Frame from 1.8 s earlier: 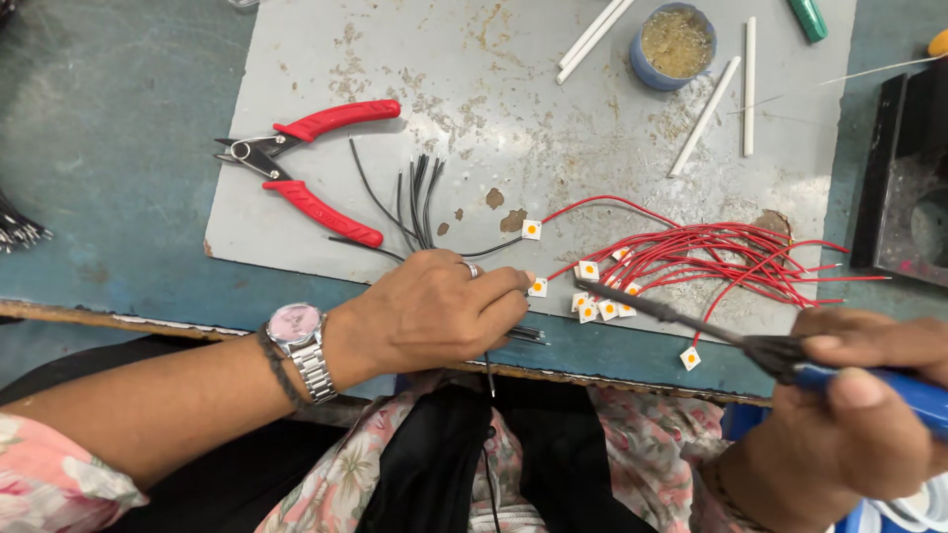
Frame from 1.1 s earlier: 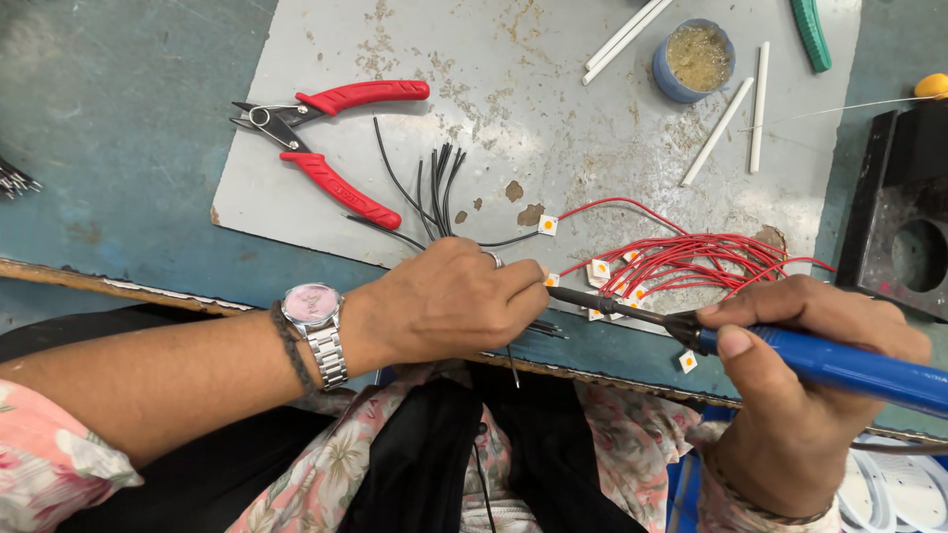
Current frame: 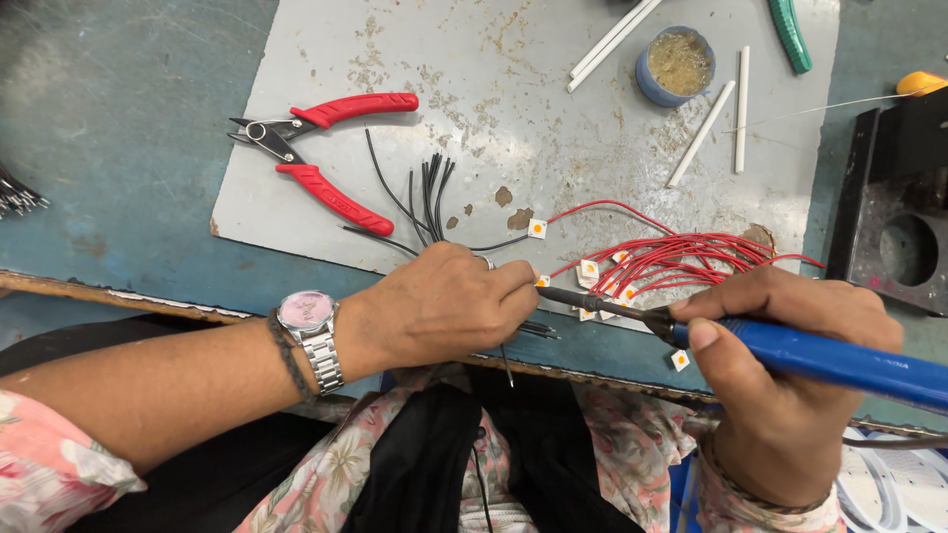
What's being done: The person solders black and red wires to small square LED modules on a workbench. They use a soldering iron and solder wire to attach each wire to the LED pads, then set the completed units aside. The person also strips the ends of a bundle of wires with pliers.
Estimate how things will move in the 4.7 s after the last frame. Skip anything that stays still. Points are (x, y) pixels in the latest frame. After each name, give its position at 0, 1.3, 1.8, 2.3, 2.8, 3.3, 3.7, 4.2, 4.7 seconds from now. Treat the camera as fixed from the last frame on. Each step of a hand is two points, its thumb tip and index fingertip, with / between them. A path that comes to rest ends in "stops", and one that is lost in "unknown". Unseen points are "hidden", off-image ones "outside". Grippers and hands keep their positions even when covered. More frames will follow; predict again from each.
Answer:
blue-handled soldering iron: (702, 333) (708, 336) (827, 330) (947, 298) (867, 252) (784, 238) (747, 211) (749, 229) (750, 234)
bunch of short black wires: (452, 272) (456, 274) (448, 269) (433, 266) (423, 263) stops
bunch of red-wired LED modules: (681, 266) (681, 266) (681, 266) (681, 266) (681, 266) (663, 284) (662, 281) (659, 287) (657, 288)
square LED module with red lead: (542, 281) (545, 283) (543, 289) (523, 290) (520, 294) stops
left hand: (507, 308)/(495, 301) (505, 306)/(497, 301) (501, 313)/(493, 306) (481, 345)/(498, 306) (477, 341)/(491, 309) (480, 338)/(492, 309) (478, 346)/(493, 312) stops
right hand: (690, 326)/(695, 309) (699, 331)/(703, 310) (868, 332)/(853, 322) outside/(943, 275) (823, 254)/(833, 231) (749, 257)/(768, 244) (718, 247)/(722, 224) (717, 264)/(730, 240) (716, 265)/(727, 245)

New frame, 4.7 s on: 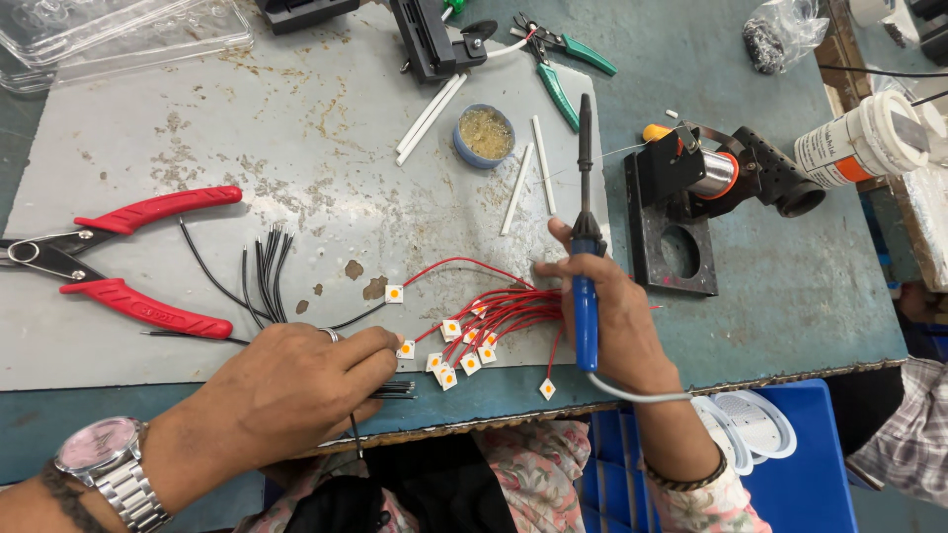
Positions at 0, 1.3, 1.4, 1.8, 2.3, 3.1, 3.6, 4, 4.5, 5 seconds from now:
blue-handled soldering iron: (587, 249) (686, 258) (689, 259) (703, 260) (716, 273) (489, 284) (491, 273) (460, 299) (469, 311) (467, 331)
bunch of short black wires: (292, 342) (291, 332) (288, 333) (290, 332) (297, 329) (285, 304) (293, 322) (293, 334) (296, 343) (293, 348)
bunch of red-wired LED modules: (515, 311) (536, 317) stops
square LED module with red lead: (406, 349) (402, 340) (400, 341) (402, 340) (410, 338) (410, 280) stops
square LED module with red lead: hidden hidden hidden hidden hidden (452, 326) (447, 318) (410, 341) (417, 347) (408, 347)
left hand: (369, 411)/(377, 371) (368, 404)/(375, 361) (367, 404)/(374, 361) (370, 403)/(374, 361) (375, 395)/(375, 359) (379, 328)/(382, 306) (372, 357)/(386, 319) (362, 381)/(366, 351) (374, 391)/(374, 362) (376, 399)/(371, 371)
right hand: (570, 279)/(571, 261) (695, 236)/(688, 245) (696, 239)/(688, 246) (715, 240)/(707, 248) (742, 261)/(726, 270) (457, 331)/(471, 296) (455, 320)/(478, 279) (421, 354)/(448, 314) (435, 352)/(462, 320) (442, 373)/(457, 343)

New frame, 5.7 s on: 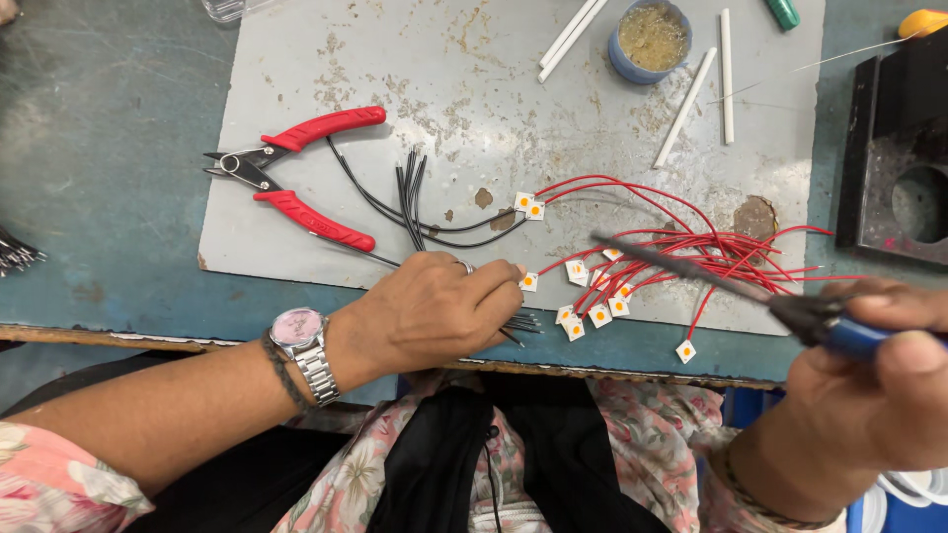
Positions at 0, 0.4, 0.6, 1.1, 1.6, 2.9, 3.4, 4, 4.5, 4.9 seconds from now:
blue-handled soldering iron: (844, 335) (694, 330) (687, 327) (684, 328) (686, 327) (933, 193) (920, 195) (934, 286) (646, 229) (629, 237)
bunch of short black wires: (432, 272) (436, 274) (435, 275) (432, 275) (431, 275) (424, 269) (424, 270) (418, 228) (440, 240) (424, 259)
square LED module with red lead: (529, 281) (530, 280) (531, 280) (529, 279) (529, 279) (522, 282) (519, 283) (532, 210) stops
square LED module with red lead: (576, 271) (576, 271) (576, 271) (576, 271) (576, 271) (576, 271) (576, 271) (576, 271) (572, 274) (544, 298)
left hand: (501, 333)/(498, 300) (499, 318)/(498, 298) (499, 317)/(494, 303) (499, 313)/(491, 302) (499, 323)/(494, 304) (490, 346)/(494, 300) (489, 346)/(496, 303) (491, 256)/(494, 225) (500, 280)/(518, 253) (496, 301)/(508, 276)
right hand: (828, 324)/(846, 287) (701, 326)/(713, 317) (692, 325)/(699, 302) (676, 331)/(677, 305) (688, 325)/(686, 295) outside/(936, 163) (943, 165)/(908, 168) outside (619, 264)/(624, 243) (575, 300)/(610, 256)

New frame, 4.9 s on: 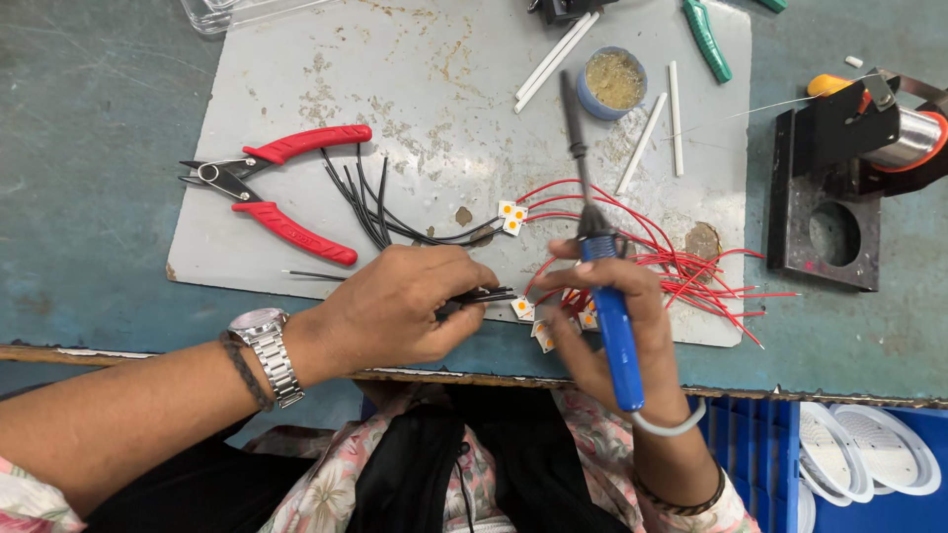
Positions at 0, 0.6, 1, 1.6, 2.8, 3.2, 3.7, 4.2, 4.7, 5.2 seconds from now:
blue-handled soldering iron: (600, 252) (566, 243) (574, 238) (565, 229) (573, 273) (573, 272) (738, 305) (652, 320) (639, 312) (656, 306)
square LED module with red lead: (523, 308) (526, 298) (530, 292) (511, 285) (502, 282) stops
left hand: (475, 311)/(488, 287) (468, 319)/(470, 295) (470, 318)/(468, 294) (471, 318)/(467, 287) (473, 328)/(466, 307) (472, 339)/(469, 305) (466, 318)/(469, 303) stops
right hand: (550, 311)/(585, 269) (528, 303)/(561, 252) (530, 306)/(561, 251) (513, 287)/(555, 238) (529, 317)/(568, 285) (527, 320)/(564, 285) (810, 340)/(784, 284) (644, 311)/(651, 305) (632, 307)/(631, 293) (654, 299)/(656, 285)

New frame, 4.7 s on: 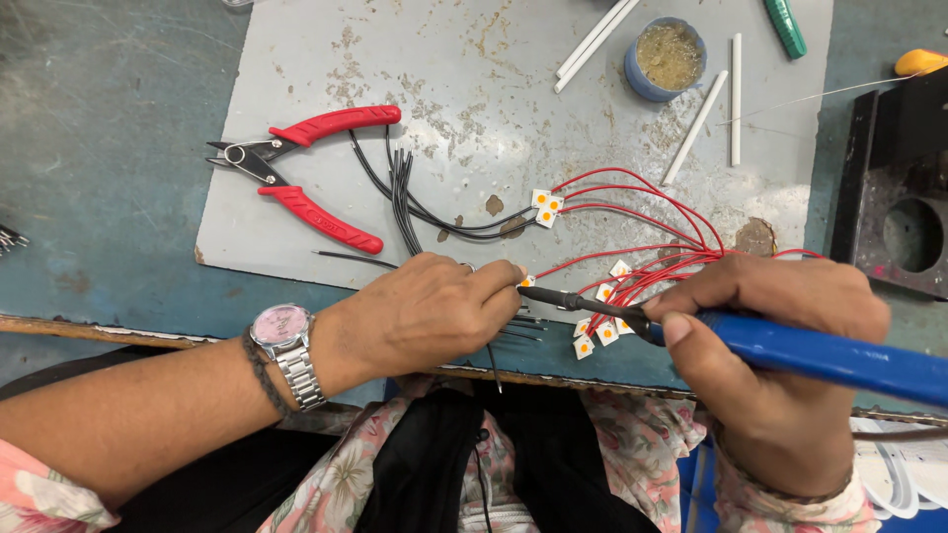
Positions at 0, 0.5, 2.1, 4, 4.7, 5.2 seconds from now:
blue-handled soldering iron: (678, 327) (699, 320) outside hidden outside hidden
bunch of short black wires: (428, 272) (430, 272) (408, 268) (433, 266) (412, 215) (409, 160)
square LED module with red lead: (527, 281) (528, 283) (511, 290) (534, 286) (531, 247) (529, 216)
square LED module with red lead: (684, 371) (684, 371) (684, 371) (684, 371) (659, 357) (643, 348)
left hand: (485, 312)/(490, 299) (489, 310)/(486, 300) (474, 337)/(483, 301) (506, 320)/(510, 288) (493, 211)/(490, 204) (493, 155)/(482, 157)
right hand: (671, 322)/(671, 305) (697, 315)/(700, 297) outside unknown

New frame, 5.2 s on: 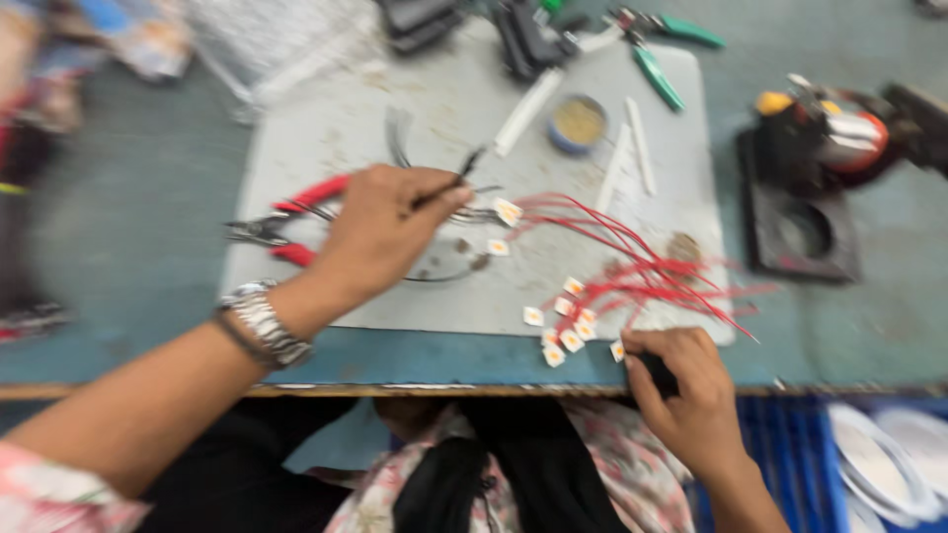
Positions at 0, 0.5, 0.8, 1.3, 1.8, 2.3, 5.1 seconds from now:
bunch of short black wires: (394, 212) (422, 252) (412, 257) (412, 301) (402, 292) (391, 299) (388, 299)
bunch of red-wired LED modules: (644, 287) (644, 287) (644, 287) (627, 282) (624, 278) (621, 277) (608, 284)
square LED module with red lead: (618, 351) (559, 302) (557, 303) hidden hidden hidden hidden
square LED module with red lead: hidden hidden hidden (520, 300) (513, 313) (512, 303) (488, 316)
left hand: (460, 199)/(452, 204) (461, 217)/(471, 238) (474, 246)/(475, 259) (490, 317)/(484, 305) (478, 310)/(469, 297) (460, 329)/(460, 307) (464, 340)/(464, 317)
right hand: (633, 362)/(634, 340) (567, 333)/(565, 313) (569, 334)/(566, 310) (530, 354)/(538, 306) (514, 329)/(517, 293) (509, 318)/(505, 288) (868, 243)/(854, 226)

